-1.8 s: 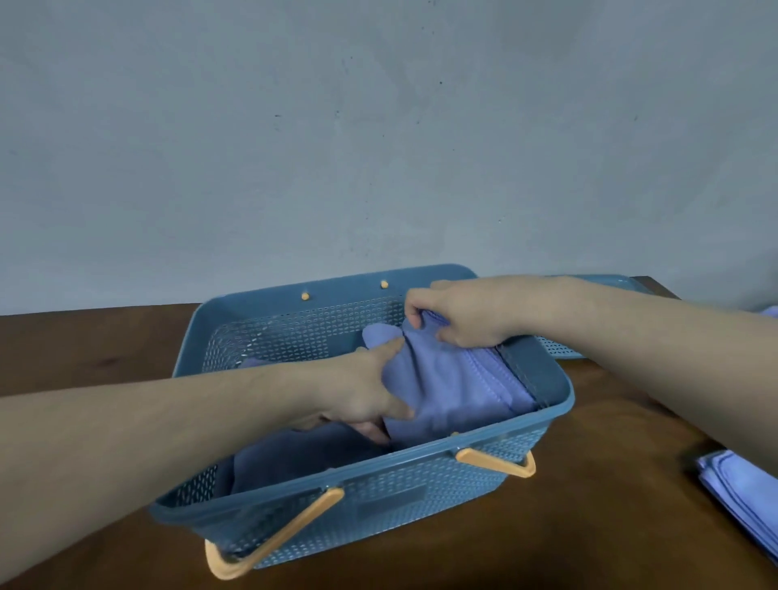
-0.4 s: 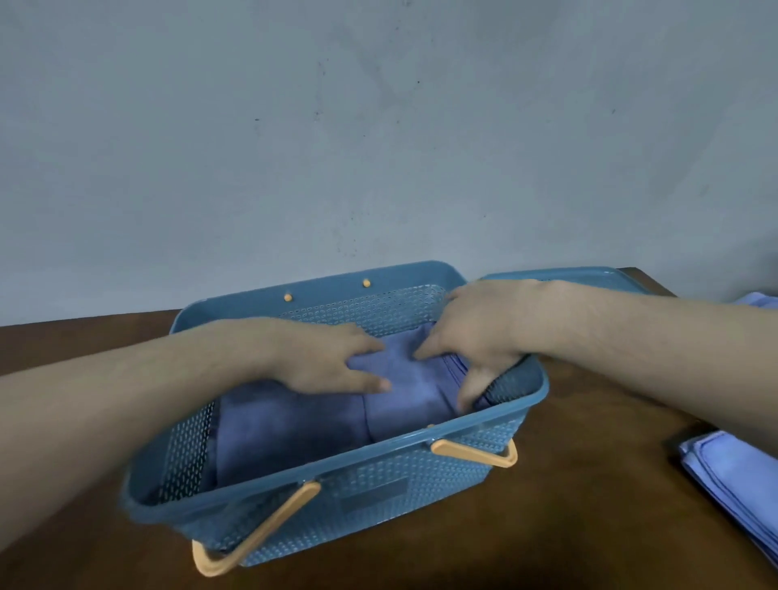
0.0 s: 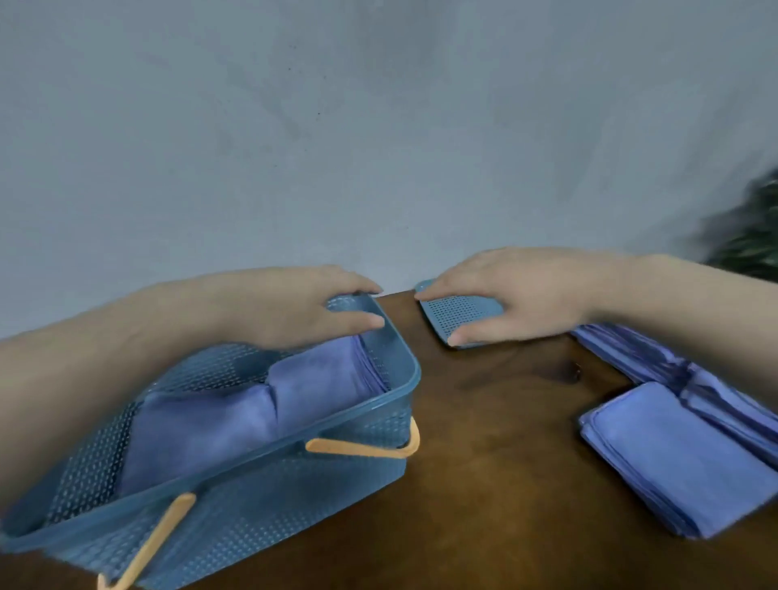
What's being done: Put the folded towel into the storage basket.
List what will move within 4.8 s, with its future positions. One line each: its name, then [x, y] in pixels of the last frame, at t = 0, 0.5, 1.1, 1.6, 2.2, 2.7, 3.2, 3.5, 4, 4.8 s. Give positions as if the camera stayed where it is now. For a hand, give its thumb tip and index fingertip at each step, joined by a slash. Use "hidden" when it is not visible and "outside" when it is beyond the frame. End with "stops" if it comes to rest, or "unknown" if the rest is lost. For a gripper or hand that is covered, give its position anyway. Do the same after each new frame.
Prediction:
folded blue towel: [681, 456] [681, 456] [649, 471] [584, 410] [441, 318] [242, 351] [224, 423] [227, 432] [226, 446] hidden
left hand: [385, 315]/[390, 284] [660, 374]/[650, 362] [663, 434]/[639, 382] [611, 385]/[611, 348] [408, 272]/[403, 238] [160, 339]/[175, 295] [152, 444]/[186, 400] [163, 456]/[165, 416] [182, 460]/[157, 436] [563, 315]/[554, 299]
right hand: [446, 339]/[412, 293] [710, 390]/[671, 365] [750, 426]/[708, 404] [666, 406]/[655, 376] [487, 266]/[468, 206] [262, 306]/[242, 280] [194, 392]/[163, 379] [222, 397]/[191, 375] [229, 463]/[192, 422] [613, 332]/[585, 312]

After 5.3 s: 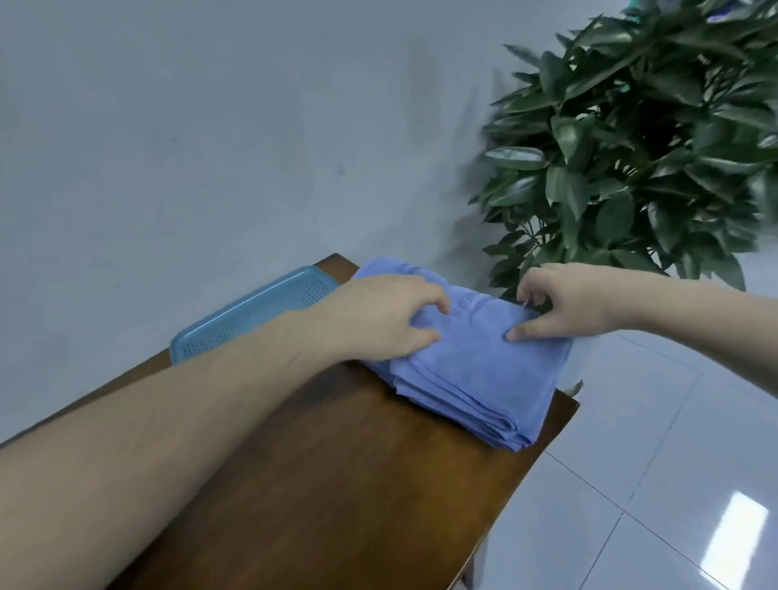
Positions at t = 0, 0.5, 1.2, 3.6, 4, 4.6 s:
folded blue towel with logo: [486, 359] [493, 346] [291, 331] outside outside outside
left hand: [439, 330]/[448, 309] [500, 312]/[516, 260] [251, 291]/[269, 264] outside outside [370, 328]/[379, 299]
right hand: [508, 341]/[524, 308] [533, 318]/[525, 286] [337, 298]/[321, 289] unknown

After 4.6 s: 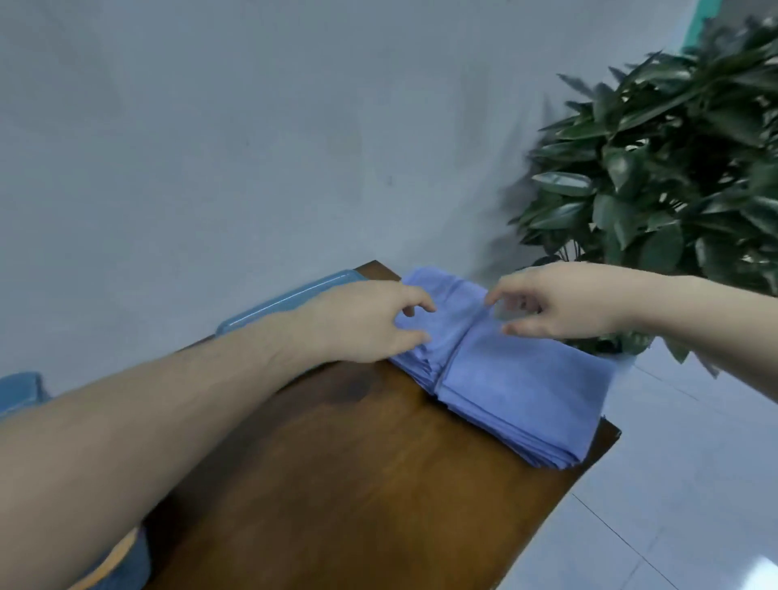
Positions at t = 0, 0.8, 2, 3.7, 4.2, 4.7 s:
folded blue towel: [529, 383] [507, 384] [245, 337] outside outside outside
left hand: [428, 332]/[435, 306] [565, 340]/[572, 299] [170, 330]/[164, 276] outside unknown
right hand: [501, 334]/[484, 311] [596, 335]/[599, 301] [240, 308]/[218, 290] outside outside outside

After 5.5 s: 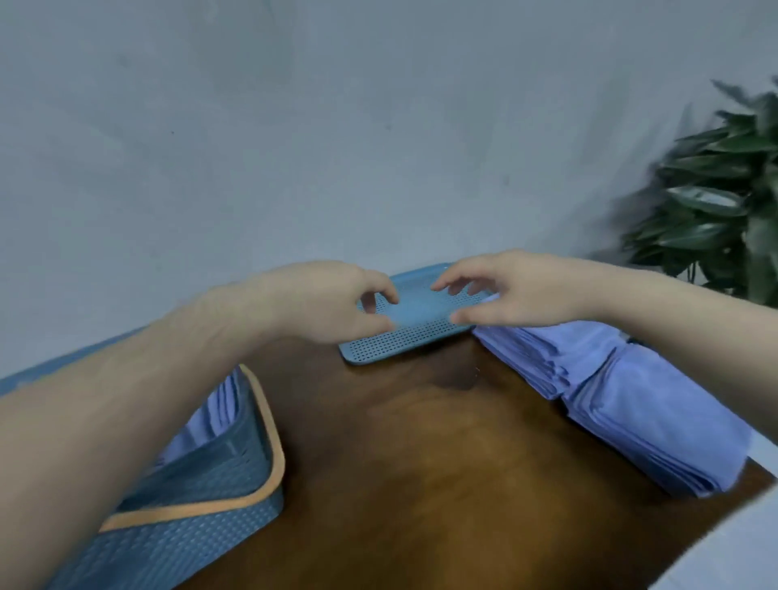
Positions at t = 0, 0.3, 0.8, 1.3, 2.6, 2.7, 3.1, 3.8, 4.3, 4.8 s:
folded blue towel with logo: [559, 343] [559, 343] [567, 327] [558, 308] [125, 340] [124, 360] [181, 417] [194, 426] [182, 422] [182, 422]
left hand: [398, 319]/[400, 299] [530, 309]/[524, 296] [579, 298]/[586, 275] [552, 286]/[558, 271] [67, 325]/[77, 277] [53, 362]/[76, 306] [113, 452]/[137, 387] [141, 478]/[166, 391] [141, 404]/[161, 371] [374, 317]/[358, 311]
right hand: [451, 321]/[429, 291] [597, 325]/[570, 300] [600, 311]/[616, 311] [608, 296]/[607, 266] [150, 325]/[161, 237] [150, 334]/[133, 261] [176, 387]/[147, 373] [226, 445]/[186, 397] [161, 419]/[167, 374] [445, 322]/[424, 298]

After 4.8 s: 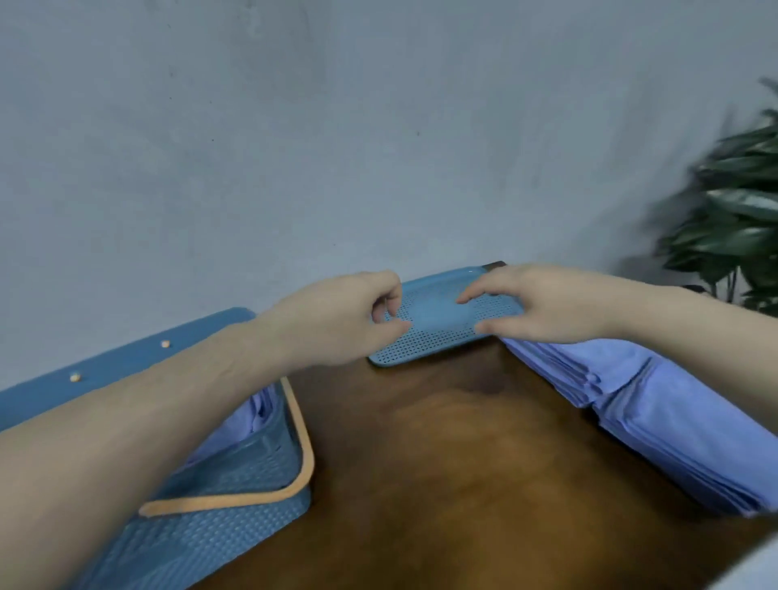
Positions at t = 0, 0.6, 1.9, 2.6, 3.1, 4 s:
folded blue towel: [583, 359] [583, 359] [553, 304] [458, 293] [246, 332] [93, 437]
left hand: [406, 320]/[390, 314] [601, 315]/[601, 292] [588, 276]/[574, 259] [444, 275]/[463, 235] [180, 351]/[197, 280] outside
right hand: [477, 326]/[455, 302] [643, 313]/[652, 305] [609, 288]/[615, 244] [512, 270]/[515, 233] [266, 327]/[249, 281] [87, 412]/outside

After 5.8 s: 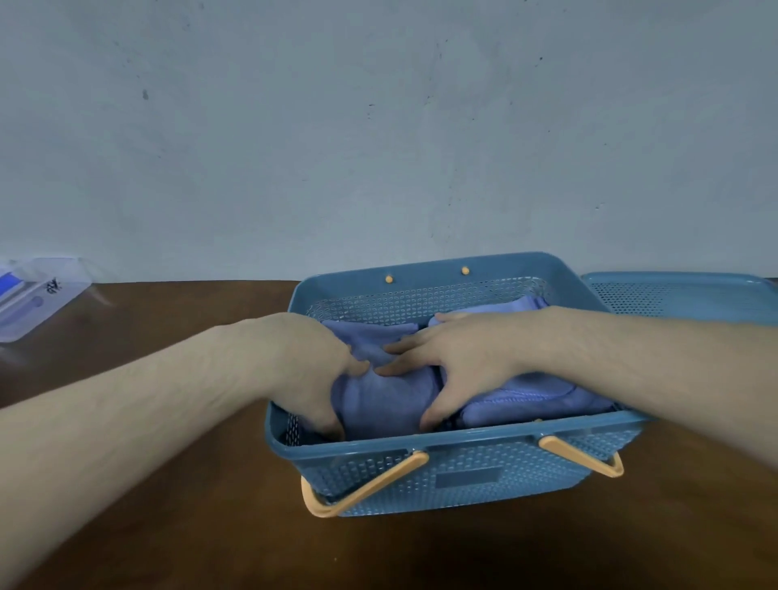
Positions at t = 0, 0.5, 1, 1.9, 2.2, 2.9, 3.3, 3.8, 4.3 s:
folded blue towel: [383, 383] [372, 356] stops
folded blue towel: outside outside outside outside outside outside outside [630, 284] [518, 336]
left hand: [337, 438]/[368, 371] [481, 316]/[479, 292] outside outside outside outside outside [593, 235]/[612, 204] [475, 335]/[472, 266]
right hand: [413, 425]/[368, 368] [535, 340]/[501, 306] outside outside outside outside outside [642, 273]/[627, 216] [516, 317]/[485, 258]

